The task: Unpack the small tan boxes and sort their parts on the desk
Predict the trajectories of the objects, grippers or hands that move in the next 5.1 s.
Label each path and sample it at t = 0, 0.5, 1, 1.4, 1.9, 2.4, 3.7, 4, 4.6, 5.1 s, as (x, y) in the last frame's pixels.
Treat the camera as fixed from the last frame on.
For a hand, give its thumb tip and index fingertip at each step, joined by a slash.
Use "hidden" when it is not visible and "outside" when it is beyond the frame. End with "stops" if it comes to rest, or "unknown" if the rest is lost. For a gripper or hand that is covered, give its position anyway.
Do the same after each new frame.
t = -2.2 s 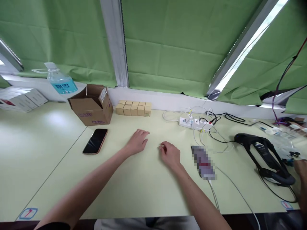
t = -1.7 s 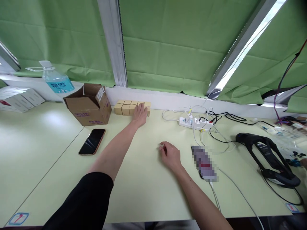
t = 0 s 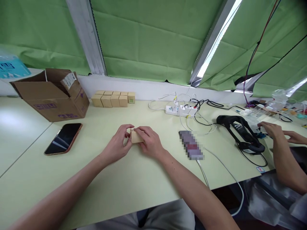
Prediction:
small tan cardboard box: (137, 136) (141, 132) (142, 130) (138, 132) (137, 133) (133, 133) (134, 137) (132, 134) (128, 132) (126, 131)
green plastic holder: hidden hidden hidden hidden hidden (134, 135) (135, 134) (133, 133) (147, 126) (146, 129)
left hand: (131, 138)/(134, 129) (122, 135)/(132, 129) (124, 131)/(130, 125) (124, 132)/(131, 129) (131, 135)/(134, 128) (128, 133)/(127, 134) (128, 132)/(130, 120) (137, 141)/(131, 120) (130, 137)/(123, 118) (130, 134)/(118, 116)
right hand: (141, 140)/(132, 129) (140, 138)/(140, 125) (140, 135)/(144, 125) (136, 139)/(141, 128) (137, 140)/(138, 132) (138, 140)/(137, 134) (137, 130)/(134, 132) (136, 128)/(134, 131) (150, 121)/(150, 122) (150, 126)/(149, 122)

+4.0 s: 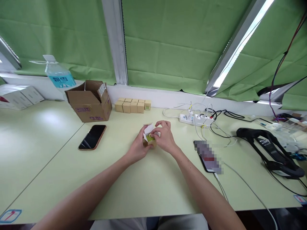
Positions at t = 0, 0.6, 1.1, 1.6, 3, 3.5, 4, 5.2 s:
small tan cardboard box: (150, 139) (146, 136) (145, 135) (145, 134) (149, 128) (150, 129) stops
green plastic holder: (150, 137) (164, 132) (162, 135) (164, 134) hidden hidden hidden hidden
left hand: (153, 145)/(149, 125) (147, 141)/(142, 123) (147, 138)/(138, 121) (136, 128)/(137, 118) (146, 137)/(147, 123) (148, 140)/(148, 124) (149, 139)/(144, 122) (149, 149)/(145, 123)
right hand: (152, 133)/(151, 136) (167, 127)/(166, 129) (166, 132)/(165, 129) (141, 140)/(150, 125) (155, 136)/(156, 129) (155, 134)/(152, 132) (154, 136)/(150, 130) (155, 132)/(153, 129)

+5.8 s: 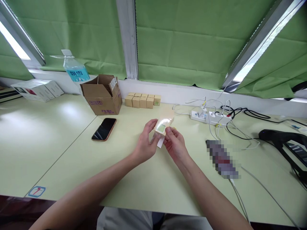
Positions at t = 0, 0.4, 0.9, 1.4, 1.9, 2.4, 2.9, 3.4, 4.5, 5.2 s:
small tan cardboard box: (163, 128) (166, 126) (169, 128) (164, 131) (128, 119) (128, 116) stops
green plastic holder: hidden hidden hidden hidden (172, 132) (173, 132) (162, 137) (158, 138) (185, 126) (180, 129)
clear plastic cap: hidden hidden hidden hidden (169, 134) (172, 136) (160, 142) (154, 140) (162, 132) (179, 124)
pale pink rounded insert: hidden hidden hidden hidden hidden hidden hidden hidden (180, 127) (176, 132)
left hand: (160, 135)/(157, 121) (152, 134)/(162, 132) (157, 135)/(159, 135) (160, 129)/(154, 136) (127, 118)/(122, 122) (123, 113)/(119, 113) (161, 149)/(161, 135) (160, 145)/(158, 139) (164, 137)/(164, 129) (166, 130)/(174, 116)
right hand: (167, 126)/(165, 127) (169, 125)/(168, 125) (169, 126)/(168, 125) (163, 130)/(163, 128) (176, 128)/(177, 125) (177, 132)/(178, 126) (162, 143)/(161, 135) (161, 133)/(161, 137) (187, 123)/(188, 126) (180, 127)/(182, 128)

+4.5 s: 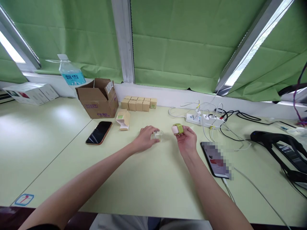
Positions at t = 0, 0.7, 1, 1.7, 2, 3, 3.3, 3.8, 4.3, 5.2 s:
green plastic holder: (180, 129) (175, 132) (161, 142) (153, 135) (152, 138) (154, 137) (155, 137) (153, 135) (154, 136) (144, 128)
clear plastic cap: (158, 135) (175, 127) stops
pale pink rounded insert: (175, 130) (172, 135) (161, 147) (157, 137) (157, 137) (157, 137) (157, 137) (157, 136) (158, 137) (165, 124)
left hand: (159, 140)/(160, 133) (162, 133)/(169, 119) (156, 149)/(165, 138) (156, 137)/(154, 134) (155, 142)/(156, 130) (153, 142)/(159, 129) (153, 143)/(160, 131) (153, 142)/(158, 128) (154, 142)/(158, 129) (146, 133)/(145, 124)
right hand: (181, 126)/(182, 129) (175, 130)/(177, 131) (161, 138)/(162, 138) (155, 139)/(154, 131) (153, 136)/(155, 135) (154, 135)/(153, 144) (153, 136)/(153, 144) (153, 135)/(152, 142) (153, 135)/(154, 142) (168, 124)/(167, 125)

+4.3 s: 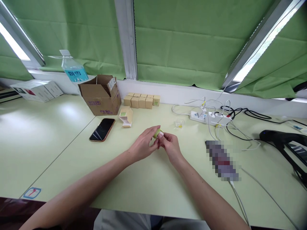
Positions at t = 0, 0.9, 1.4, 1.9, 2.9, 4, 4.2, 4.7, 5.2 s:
green plastic holder: (157, 134) (147, 125) (148, 127) (157, 136) (162, 135) (162, 135) (158, 134) (160, 141) (152, 130)
pale pink rounded insert: (161, 134) (169, 121) stops
left hand: (157, 139)/(161, 127) (149, 130)/(148, 121) (151, 132)/(149, 123) (159, 142)/(159, 131) (156, 136)/(159, 135) (160, 141)/(159, 127) (159, 140)/(159, 129) (161, 146)/(167, 138) (156, 136)/(156, 129)
right hand: (156, 133)/(157, 140) (171, 121)/(171, 122) (172, 127)/(169, 129) (162, 136)/(159, 135) (163, 137)/(162, 129) (156, 139)/(166, 131) (158, 140)/(164, 133) (168, 140)/(159, 143) (171, 129)/(167, 130)

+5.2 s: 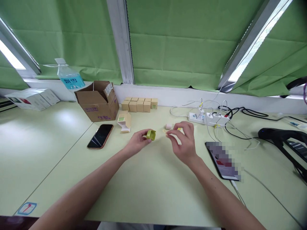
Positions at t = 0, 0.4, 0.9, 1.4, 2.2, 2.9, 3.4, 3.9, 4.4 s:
small tan cardboard box: (147, 107) (147, 107) (147, 107) (147, 107) (146, 105) (154, 113) (161, 144) (159, 148) (163, 143)
green plastic holder: (151, 135) (143, 129) (142, 126) (139, 123) hidden hidden (136, 125) stops
tiny yellowish piece: (165, 132) (163, 129) (161, 126) stops
left hand: (155, 140)/(155, 133) (146, 133)/(142, 125) (144, 129)/(141, 124) (141, 125)/(134, 122) (147, 110)/(148, 100) (154, 114)/(151, 107) (156, 143)/(156, 135) (153, 152)/(156, 138) (143, 141)/(153, 135)
right hand: (169, 133)/(166, 134) (163, 125)/(160, 127) (165, 144)/(163, 146) (159, 154)/(158, 154) (159, 154)/(158, 154) (163, 147)/(161, 140) (162, 151)/(162, 137) (164, 154)/(158, 140) (165, 149)/(164, 137)

